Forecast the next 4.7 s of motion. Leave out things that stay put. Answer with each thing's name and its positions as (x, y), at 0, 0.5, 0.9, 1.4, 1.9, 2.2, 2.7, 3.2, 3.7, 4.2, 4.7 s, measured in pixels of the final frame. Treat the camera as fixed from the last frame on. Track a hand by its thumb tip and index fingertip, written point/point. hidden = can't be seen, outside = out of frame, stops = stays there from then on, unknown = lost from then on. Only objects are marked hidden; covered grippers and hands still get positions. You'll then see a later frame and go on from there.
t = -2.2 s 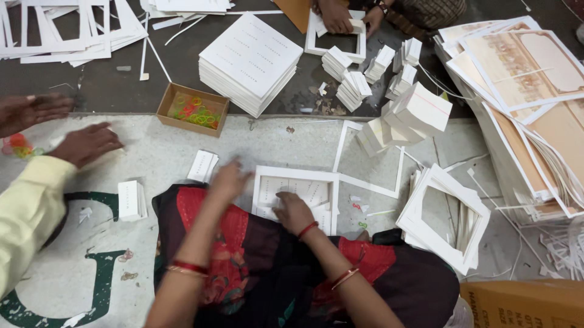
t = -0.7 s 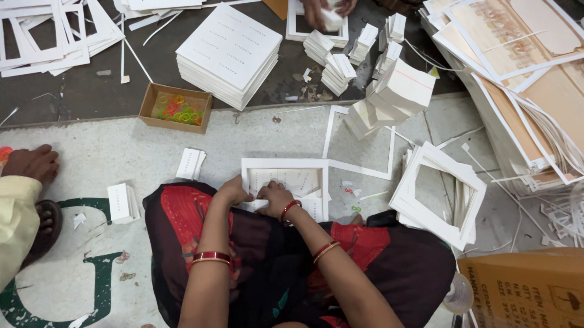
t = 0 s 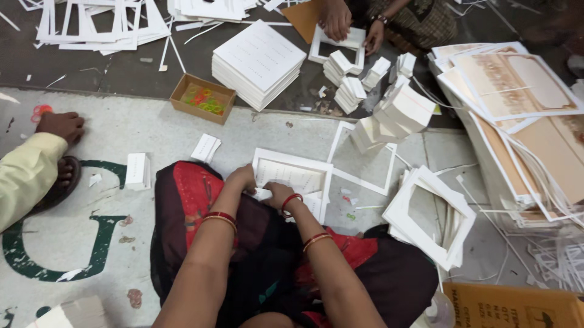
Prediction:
small bundle of white cards: (262, 194) (261, 185) (255, 178) hidden hidden hidden hidden hidden hidden (268, 168) (274, 174)
left hand: (257, 196)/(253, 174) (269, 164)/(269, 172) (260, 158)/(258, 164) (260, 152)/(255, 164) (263, 160)/(257, 163) (260, 160)/(250, 152) (266, 180)/(271, 159) (266, 183)/(270, 171) (266, 170)/(266, 169) (271, 176)/(271, 167) (270, 181)/(274, 168)
right hand: (259, 203)/(260, 187) (257, 193)/(263, 178) (256, 159)/(261, 170) (263, 158)/(268, 172) (264, 159)/(270, 173) (266, 159)/(271, 172) (272, 158)/(272, 165) (277, 156)/(279, 170) (278, 154)/(281, 167) (277, 154)/(280, 166) (288, 149)/(280, 160)

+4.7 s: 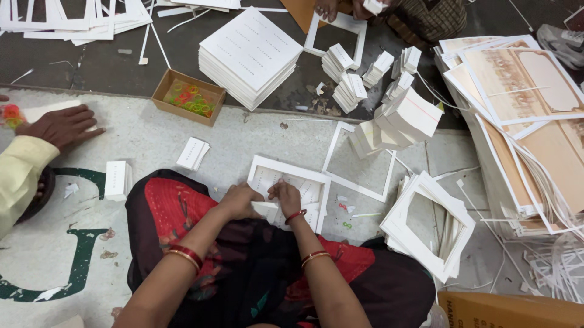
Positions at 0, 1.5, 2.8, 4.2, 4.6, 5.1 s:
small bundle of white cards: (265, 210) (266, 216) (266, 193) (262, 231) (258, 235) (271, 208)
left hand: (261, 218)/(265, 202) (257, 213)/(265, 209) (268, 199)/(260, 184) (245, 214)/(252, 224) (242, 207)/(252, 222) (237, 186)/(262, 196)
right hand: (280, 179)/(271, 190) (257, 206)/(244, 185) (272, 196)/(273, 189) (286, 211)/(271, 226) (278, 207)/(265, 223) (313, 180)/(290, 193)

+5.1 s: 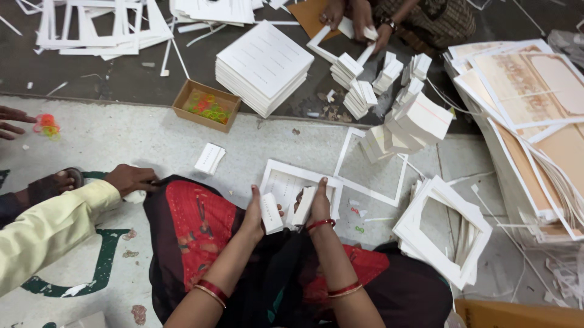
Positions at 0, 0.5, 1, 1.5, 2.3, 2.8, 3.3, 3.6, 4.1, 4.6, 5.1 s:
small bundle of white cards: (285, 210) (268, 192) (186, 139) (161, 166) stops
left hand: (253, 186)/(276, 195) (249, 176)/(259, 176) (165, 109)/(158, 122) (162, 143)/(144, 132) (309, 230)/(301, 206) (314, 230)/(308, 203) (308, 225)/(301, 197) (306, 217)/(289, 200) (306, 218)/(288, 200) (307, 218)/(299, 206) (310, 221)/(308, 212)
right hand: (326, 179)/(303, 192) (274, 164)/(274, 174) (308, 164)/(294, 169) (336, 191)/(323, 196) (333, 207)/(337, 202) (341, 204)/(341, 204) (341, 201)/(341, 201) (335, 208)/(342, 200) (314, 218)/(315, 208) (315, 217)/(316, 209) (323, 200)/(319, 201)

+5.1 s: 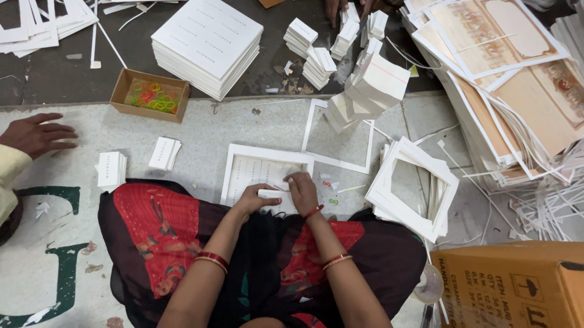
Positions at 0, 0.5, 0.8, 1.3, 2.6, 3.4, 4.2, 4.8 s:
thick bundle of white cards: (275, 196) (295, 192) (296, 195) (295, 199) (292, 196) (253, 213) (241, 226) (243, 220)
left hand: (280, 203)/(278, 194) (303, 208)/(296, 193) (305, 204)/(291, 193) (303, 207)/(289, 200) (297, 203)/(285, 194) (259, 204)/(241, 197) (253, 207)/(239, 205) (244, 205)/(237, 204)
right hand: (291, 180)/(287, 181) (320, 175)/(312, 171) (308, 168)/(309, 175) (306, 168)/(305, 175) (304, 177)/(311, 166) (280, 187)/(275, 176) (292, 164)/(287, 153) (257, 201)/(258, 189)

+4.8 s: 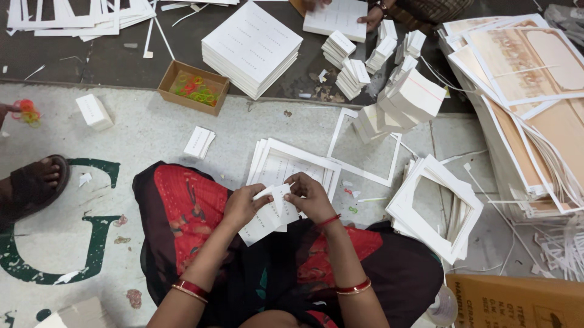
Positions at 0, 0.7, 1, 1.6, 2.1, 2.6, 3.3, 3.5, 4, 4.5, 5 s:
thick bundle of white cards: (270, 212) (265, 212) (262, 205) (267, 204) (270, 217) (283, 236) (285, 239) (284, 236) (285, 233) (284, 236) (287, 204)
left hand: (273, 198)/(266, 197) (268, 188)/(268, 191) (261, 178)/(263, 183) (266, 183)/(261, 184) (283, 211)/(268, 198) (304, 246)/(295, 224) (281, 251)/(283, 234) (280, 244)/(283, 230) (284, 243)/(285, 227) (287, 236)/(289, 221) (276, 192)/(280, 197)
right hand: (286, 197)/(288, 185) (288, 218)/(290, 219) (287, 226)/(296, 229) (287, 207)/(291, 217) (273, 226)/(278, 184) (297, 252)/(298, 227) (294, 247)/(307, 220) (294, 244)/(306, 224) (299, 239)/(301, 224) (333, 204)/(313, 209) (303, 200)/(307, 190)

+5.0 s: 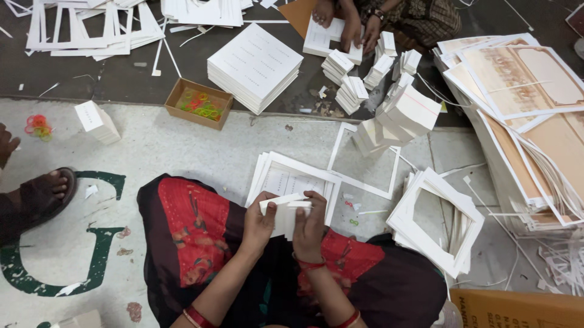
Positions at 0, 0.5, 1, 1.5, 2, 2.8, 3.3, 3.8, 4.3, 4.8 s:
thick bundle of white cards: (286, 213) (289, 227) (289, 241) (292, 233) (296, 221) (292, 215) (295, 203) (282, 221) (263, 190) (170, 154)
left hand: (275, 201)/(279, 206) (267, 205)/(275, 211) (264, 206)/(276, 228) (269, 198)/(280, 219) (267, 194)/(284, 210) (246, 185)/(276, 189) (276, 184)/(290, 184) (294, 241)/(279, 205) (274, 191)/(256, 168) (184, 146)/(177, 145)
right hand: (301, 209)/(306, 199) (291, 222)/(305, 214) (297, 232)/(293, 226) (294, 227)/(300, 221) (291, 226)/(313, 213) (319, 201)/(312, 199) (294, 196)/(301, 189) (295, 225)/(287, 203) (300, 208)/(291, 193) (337, 206)/(339, 198)

